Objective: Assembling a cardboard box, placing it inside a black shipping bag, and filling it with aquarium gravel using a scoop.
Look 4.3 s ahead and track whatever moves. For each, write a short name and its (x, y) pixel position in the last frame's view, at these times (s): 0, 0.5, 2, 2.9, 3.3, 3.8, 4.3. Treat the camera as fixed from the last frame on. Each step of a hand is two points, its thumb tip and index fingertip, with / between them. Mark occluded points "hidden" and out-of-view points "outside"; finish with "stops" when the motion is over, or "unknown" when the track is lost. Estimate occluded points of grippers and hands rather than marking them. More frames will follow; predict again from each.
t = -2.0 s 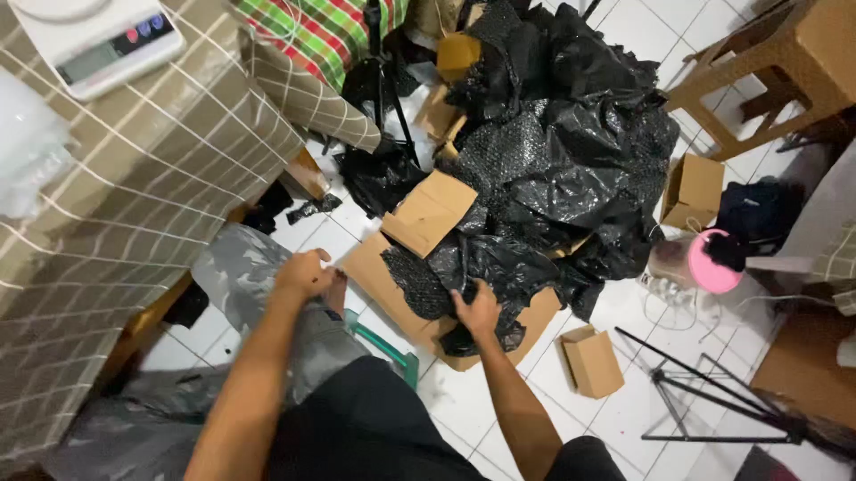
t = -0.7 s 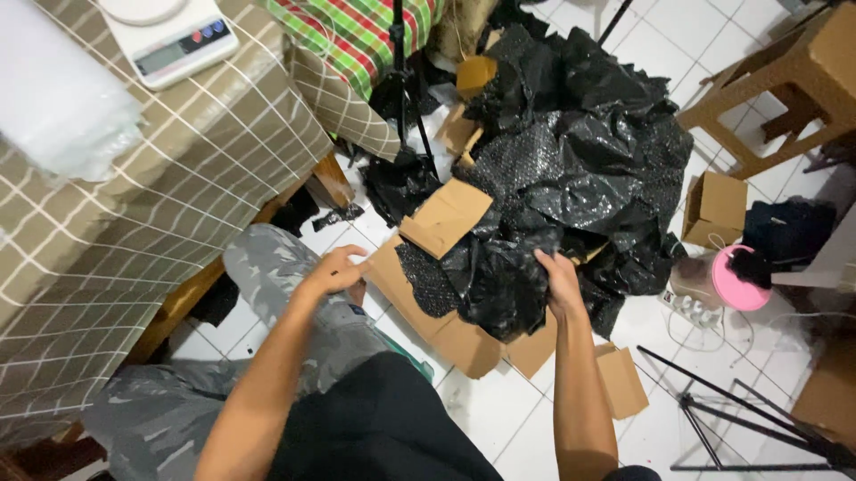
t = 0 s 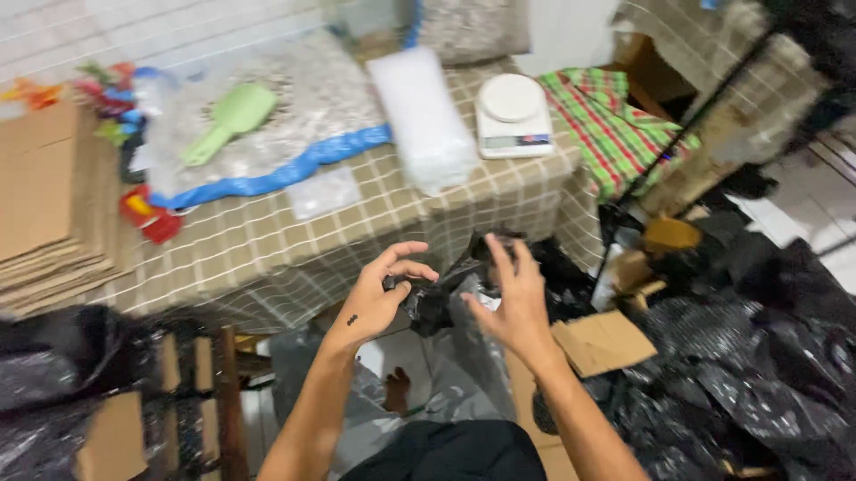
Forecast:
black plastic carrier bag: (448, 287) (372, 288) (380, 282) (387, 276) (369, 244) (341, 170) (318, 157)
small clear plastic packet: (322, 194) (322, 194) (335, 194) (395, 276) hidden hidden hidden
left hand: (404, 288)/(427, 246) (319, 281)/(323, 287) (328, 204)/(323, 193) (392, 278)/(389, 281) (371, 253)/(378, 253) (359, 178)/(354, 174) (272, 130)/(224, 89)
right hand: (466, 298)/(489, 234) (436, 246)/(441, 231) (421, 236)/(409, 207) (433, 205)/(393, 200) (415, 226)/(375, 212) (367, 143)/(322, 126) (352, 64)/(334, 56)

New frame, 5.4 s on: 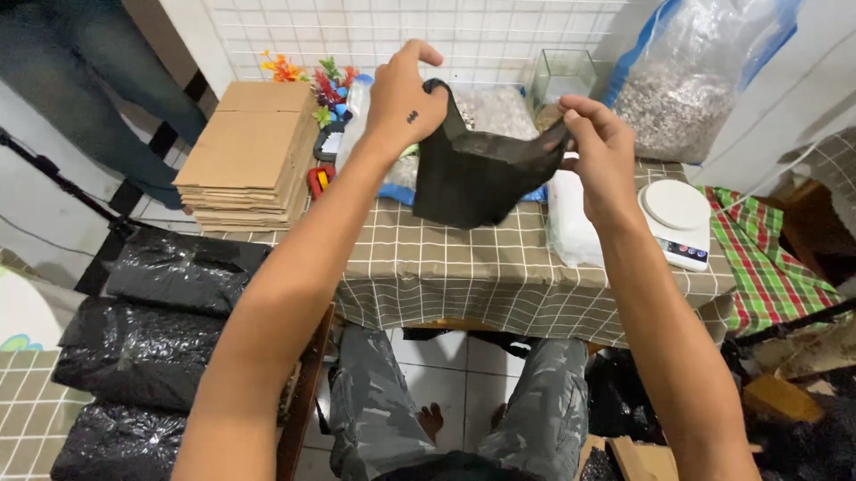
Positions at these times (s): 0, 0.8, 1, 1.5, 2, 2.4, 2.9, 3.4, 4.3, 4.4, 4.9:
black plastic carrier bag: (477, 171) (435, 191) (448, 166) (480, 162) (461, 191) (479, 176) (467, 200) (484, 246) (467, 250) stops
left hand: (435, 88)/(438, 66) (427, 221)/(410, 202) (427, 173)/(423, 181) (439, 165)/(428, 156) (450, 226)/(432, 215) (447, 193)/(439, 200) (427, 204)/(426, 214) (467, 280)/(472, 253) (427, 221)/(416, 219) (448, 231)/(437, 199) (440, 224)/(445, 203)
right hand: (570, 116)/(557, 102) (451, 232)/(482, 179) (469, 191)/(471, 190) (520, 159)/(516, 159) (474, 217)/(479, 214) (505, 186)/(502, 187) (499, 218)/(490, 229) (506, 214)/(504, 244) (482, 241)/(482, 207) (486, 241)/(484, 211) (485, 233)/(481, 202)

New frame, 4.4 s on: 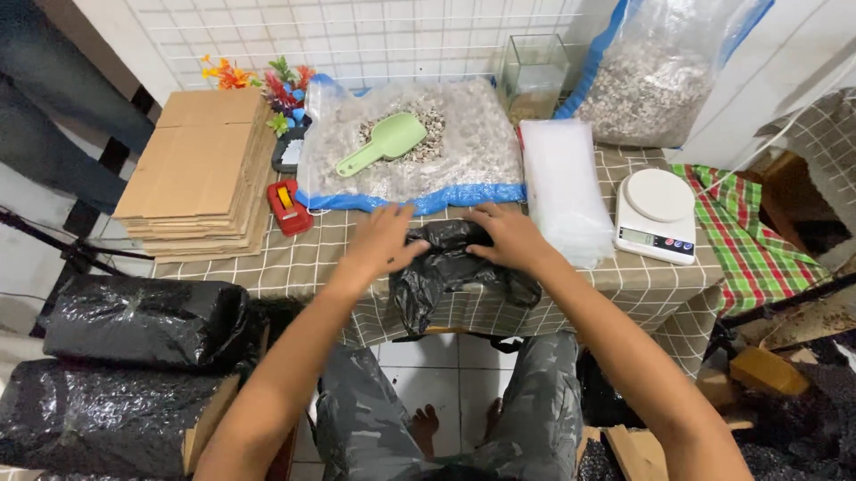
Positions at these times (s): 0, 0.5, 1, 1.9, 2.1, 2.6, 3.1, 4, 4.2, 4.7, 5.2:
black plastic carrier bag: (449, 265) (450, 260) (458, 262) (454, 243) (457, 241) (451, 237) (446, 243) (463, 258) stops
brown cardboard box: (190, 152) (190, 152) (190, 152) (190, 152) (190, 152) (190, 152) (190, 152) (194, 155) (189, 154) (75, 105) (539, 208)
left hand: (429, 246)/(415, 212) (420, 240)/(423, 217) (453, 265)/(453, 237) (407, 243)/(414, 238) (414, 256)/(417, 247) (459, 256)/(454, 223) (454, 252)/(448, 204) (226, 199)/(210, 196) (213, 178)/(205, 194) (2, 106)/(13, 117) (424, 335)/(435, 310)
right hand: (470, 253)/(466, 220) (468, 246)/(462, 213) (473, 243)/(460, 236) (500, 237)/(489, 228) (505, 239)/(502, 240) (462, 255)/(462, 219) (461, 255)/(461, 220) (448, 398)/(435, 379) (444, 395)/(429, 376) (423, 351)/(408, 324) (522, 276)/(570, 204)

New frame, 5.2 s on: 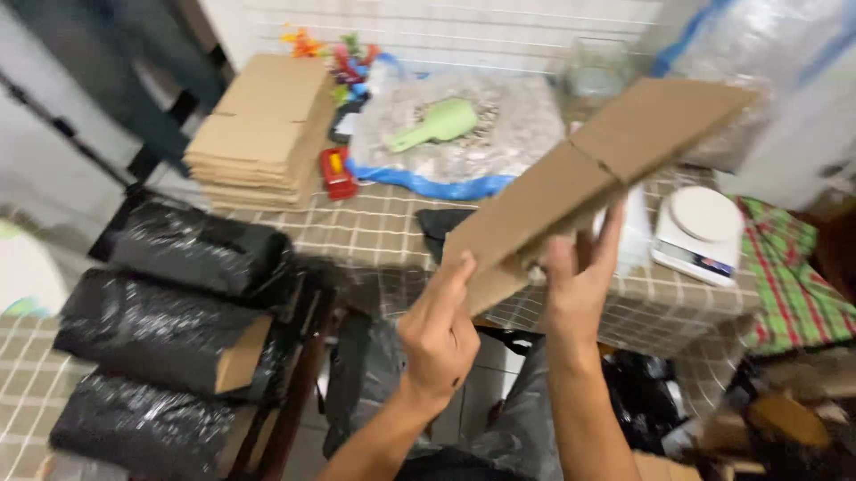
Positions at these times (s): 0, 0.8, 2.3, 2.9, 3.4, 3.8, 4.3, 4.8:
brown cardboard box: (582, 180) (495, 265) (545, 401) (547, 424) (568, 340) (562, 322) (573, 320) (559, 318)
left hand: (454, 286)/(468, 261) (432, 245)/(402, 184) (506, 359)/(499, 332) (506, 352)/(509, 361) (519, 362)/(522, 310) (480, 306)/(490, 312) (493, 338)/(507, 287) (492, 318)/(495, 292)
right hand: (557, 239)/(612, 184) (579, 302)/(561, 258) (598, 355)/(581, 328) (593, 404)/(596, 402) (627, 355)/(630, 320) (669, 339)/(640, 311) (665, 325)/(659, 326) (648, 350)/(619, 341)

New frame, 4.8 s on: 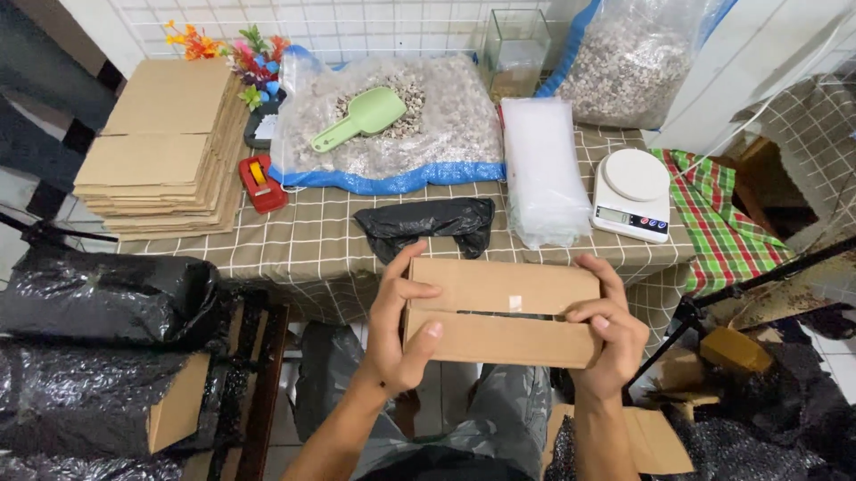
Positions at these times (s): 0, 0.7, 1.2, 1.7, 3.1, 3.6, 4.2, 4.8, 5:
brown cardboard box: (503, 313) (505, 325) (499, 312) (499, 311) (489, 303) (487, 310) (504, 301) stops
left hand: (436, 324)/(437, 295) (428, 345)/(432, 316) (417, 327)/(421, 297) (422, 311)/(430, 294) (404, 307)/(397, 258) (402, 292)/(403, 250) (414, 300)/(411, 249) stops
right hand: (596, 326)/(569, 320) (597, 349)/(586, 322) (588, 340)/(576, 325) (582, 328)/(570, 320) (581, 312)/(572, 303) (522, 380)/(556, 314) (533, 391)/(538, 320) (529, 362)/(541, 313) (527, 361)/(541, 313)

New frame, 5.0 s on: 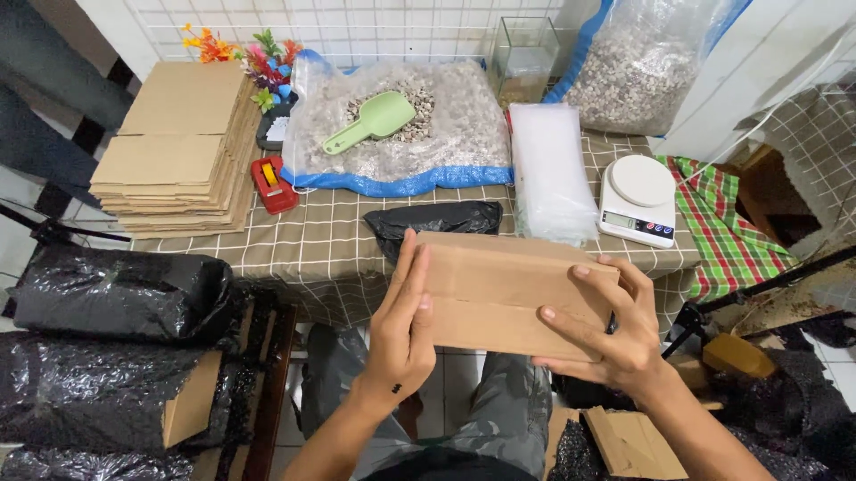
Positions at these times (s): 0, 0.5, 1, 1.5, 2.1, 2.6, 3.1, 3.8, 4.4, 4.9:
brown cardboard box: (514, 297) (516, 306) (523, 313) (524, 310) (505, 315) (512, 307) (508, 302) (530, 314) (551, 312) (534, 311)
left hand: (426, 299)/(423, 250) (464, 314)/(410, 240) (466, 326)/(419, 244) (469, 327)/(423, 228) (428, 336)/(421, 254) (422, 312)/(416, 246) (351, 276)/(358, 227) (260, 183)/(252, 177) (276, 192)/(275, 193) (271, 186)/(286, 192)
right hand: (532, 359)/(546, 312) (542, 361)/(550, 313) (549, 365)/(554, 328) (552, 361)/(558, 322) (539, 372)/(543, 317) (539, 370)/(546, 317) (533, 365)/(550, 316) (555, 374)/(570, 326) (574, 362)/(587, 321) (557, 369)/(572, 321)

